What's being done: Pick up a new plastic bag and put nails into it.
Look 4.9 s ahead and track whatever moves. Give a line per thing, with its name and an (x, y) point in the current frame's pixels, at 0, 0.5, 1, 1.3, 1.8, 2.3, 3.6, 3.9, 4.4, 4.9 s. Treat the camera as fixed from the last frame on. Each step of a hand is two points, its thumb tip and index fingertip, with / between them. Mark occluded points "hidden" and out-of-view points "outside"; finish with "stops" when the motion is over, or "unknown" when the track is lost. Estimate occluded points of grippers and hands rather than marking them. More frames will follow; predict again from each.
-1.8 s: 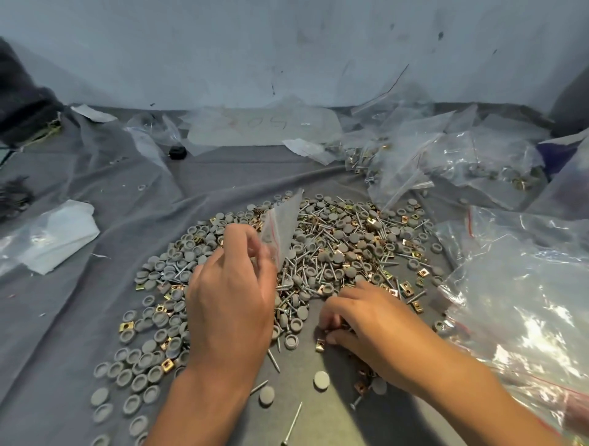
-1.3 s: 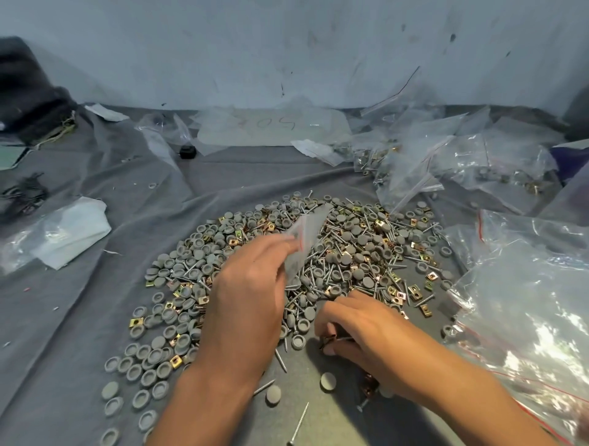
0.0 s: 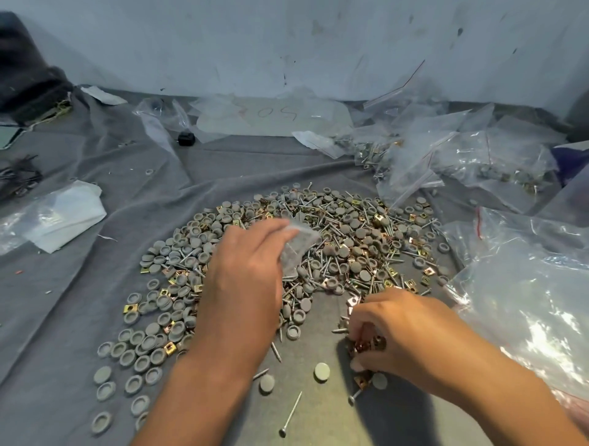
small clear zip bag with red seal line: (296, 246) (296, 252) (295, 251) (295, 248) (293, 246) (290, 239) (293, 246) (288, 247) (309, 260) (309, 263)
small square brass clip: (364, 346) (362, 342) (349, 280) (330, 269) (327, 270) (331, 268) (329, 272) (325, 267) hidden hidden
left hand: (277, 265)/(283, 228) (319, 295)/(318, 249) (319, 297)/(317, 251) (317, 296)/(322, 251) (319, 296)/(325, 250) (322, 289)/(322, 259) (331, 288)/(335, 269) (329, 280)/(330, 265) (303, 270)/(315, 244) (317, 281)/(321, 247)
right hand: (341, 363)/(346, 330) (353, 343)/(355, 323) (343, 289)/(345, 279) (325, 276)/(332, 270) (319, 275)/(324, 267) (321, 275)/(333, 280) (335, 275)/(331, 270) (328, 275)/(327, 259) (342, 301)/(334, 285) (340, 318)/(334, 299)

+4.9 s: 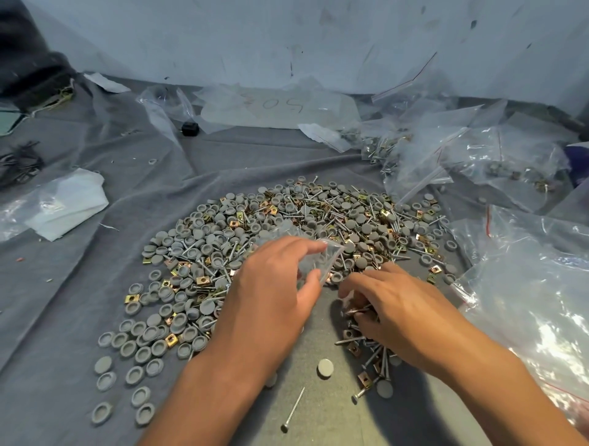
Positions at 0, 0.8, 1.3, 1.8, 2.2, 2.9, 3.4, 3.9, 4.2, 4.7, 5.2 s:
small clear zip bag with red seal line: (315, 257) (305, 260) (310, 253) (306, 248) (306, 249) (306, 250) (302, 239) (316, 255) (312, 255) (311, 257) (312, 251)
steel nail: (354, 311) (323, 259) hidden hidden hidden hidden hidden hidden hidden hidden hidden
steel nail: hidden hidden hidden hidden hidden hidden (377, 318) (356, 256) (329, 256) (325, 258) hidden
left hand: (323, 276)/(328, 241) (322, 280)/(327, 237) (319, 264)/(322, 224) (311, 262)/(314, 228) (311, 273)/(317, 235) (321, 280)/(322, 235) (288, 246)/(298, 213) (318, 277)/(325, 238) (325, 283)/(329, 236) (325, 284)/(326, 236) (320, 273)/(320, 229)
right hand: (344, 314)/(339, 295) (332, 257)/(327, 239) (336, 273)/(335, 267) (325, 316)/(334, 316) (323, 303)/(313, 294) (324, 261)/(330, 249) (346, 332)/(350, 317) (360, 258)/(349, 252) (337, 261)/(333, 248) (330, 262)/(334, 251) (328, 314)/(322, 304)

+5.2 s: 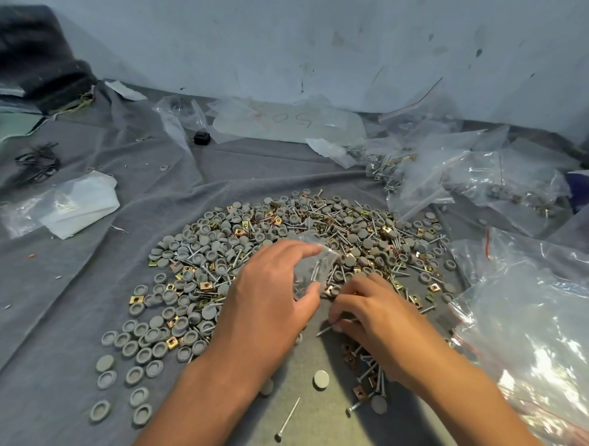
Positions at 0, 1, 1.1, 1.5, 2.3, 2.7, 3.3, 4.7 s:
small clear zip bag with red seal line: (314, 263) (312, 266) (310, 267) (306, 267) (282, 252) (290, 256) (302, 267) (297, 263)
steel nail: (327, 329) (340, 264) (328, 264) hidden hidden hidden hidden hidden
left hand: (321, 285)/(323, 242) (319, 293)/(323, 248) (321, 295)/(324, 249) (315, 289)/(324, 246) (296, 262)/(295, 225) (300, 266)/(301, 230) (311, 286)/(314, 238) (307, 280)/(309, 234)
right hand: (326, 326)/(321, 315) (339, 267)/(331, 262) (331, 272)/(325, 252) (313, 277)/(314, 258) (284, 343)/(294, 316) (287, 344)/(289, 331) (327, 268)/(328, 258) (310, 319)/(311, 313)

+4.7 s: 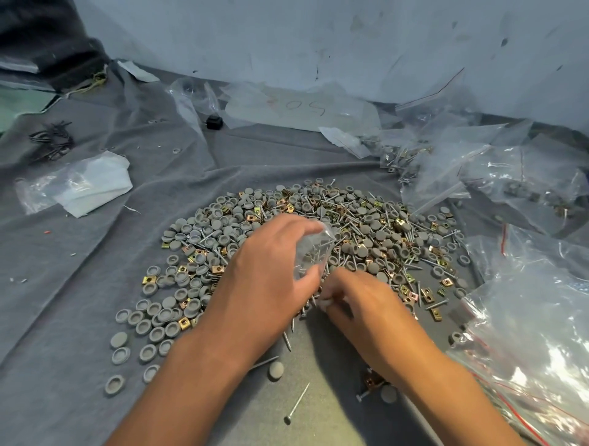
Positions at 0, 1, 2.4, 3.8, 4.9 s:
small clear zip bag with red seal line: (313, 250) (318, 253) (317, 254) (345, 275) (345, 282)
left hand: (322, 268)/(325, 221) (325, 270)/(328, 225) (323, 278)/(332, 231) (324, 247)/(313, 212) (326, 256)/(318, 225)
right hand: (321, 307)/(323, 301) (350, 290)/(345, 269) (333, 253)/(337, 238) (385, 244)/(402, 221) (374, 259)/(381, 226)

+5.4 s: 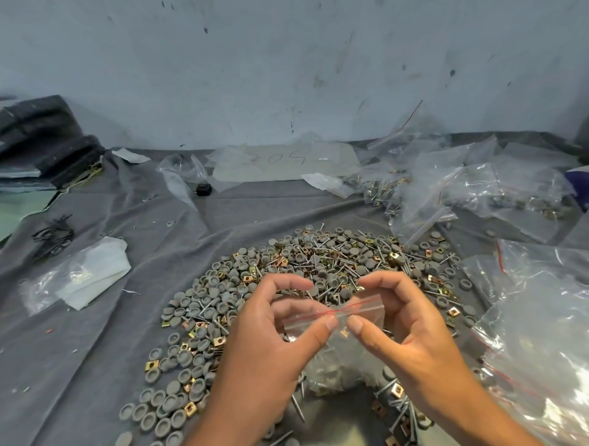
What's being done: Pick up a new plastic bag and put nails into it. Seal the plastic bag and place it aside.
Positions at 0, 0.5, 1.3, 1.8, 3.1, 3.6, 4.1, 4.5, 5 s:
small clear zip bag with red seal line: (339, 346) (340, 351) (343, 347) (343, 351) (346, 348) (345, 359) (364, 314) (404, 163) hidden
left hand: (348, 323)/(316, 291) (347, 328)/(320, 308) (335, 319)/(307, 300) (345, 326)/(313, 299) (328, 339)/(300, 292) (345, 345)/(306, 312) (296, 292)/(276, 263) (291, 285)/(271, 257) (305, 294)/(291, 263)
right hand: (349, 321)/(357, 282) (346, 324)/(355, 292) (355, 321)/(349, 310) (348, 319)/(340, 316) (374, 319)/(370, 311) (368, 338)/(371, 317) (353, 263)/(345, 265) (433, 152)/(429, 165) (552, 371)/(552, 362)

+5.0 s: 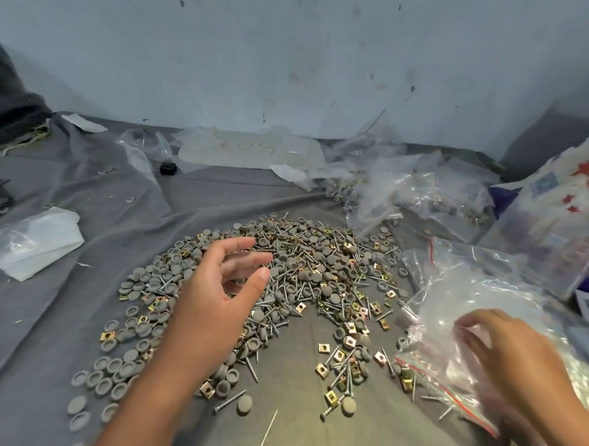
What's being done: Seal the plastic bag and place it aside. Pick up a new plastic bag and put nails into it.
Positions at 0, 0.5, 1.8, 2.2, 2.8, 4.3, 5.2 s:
small clear zip bag with red seal line: (456, 326) (349, 262) (287, 268) (287, 285) (284, 293) (294, 297) (286, 297)
steel nail: hidden hidden hidden hidden hidden (353, 370) (310, 311)
left hand: (267, 270)/(257, 242) (342, 317)/(327, 286) (278, 283)/(284, 262) (304, 316)/(303, 286) (309, 332)/(305, 291) (309, 325)/(306, 283) (309, 329)/(311, 288)
right hand: (457, 342)/(457, 334) (347, 243)/(344, 247) (347, 393)/(337, 371) (339, 362)/(345, 365) (337, 331)/(340, 324) (341, 371)/(351, 366) (319, 313)/(313, 299)

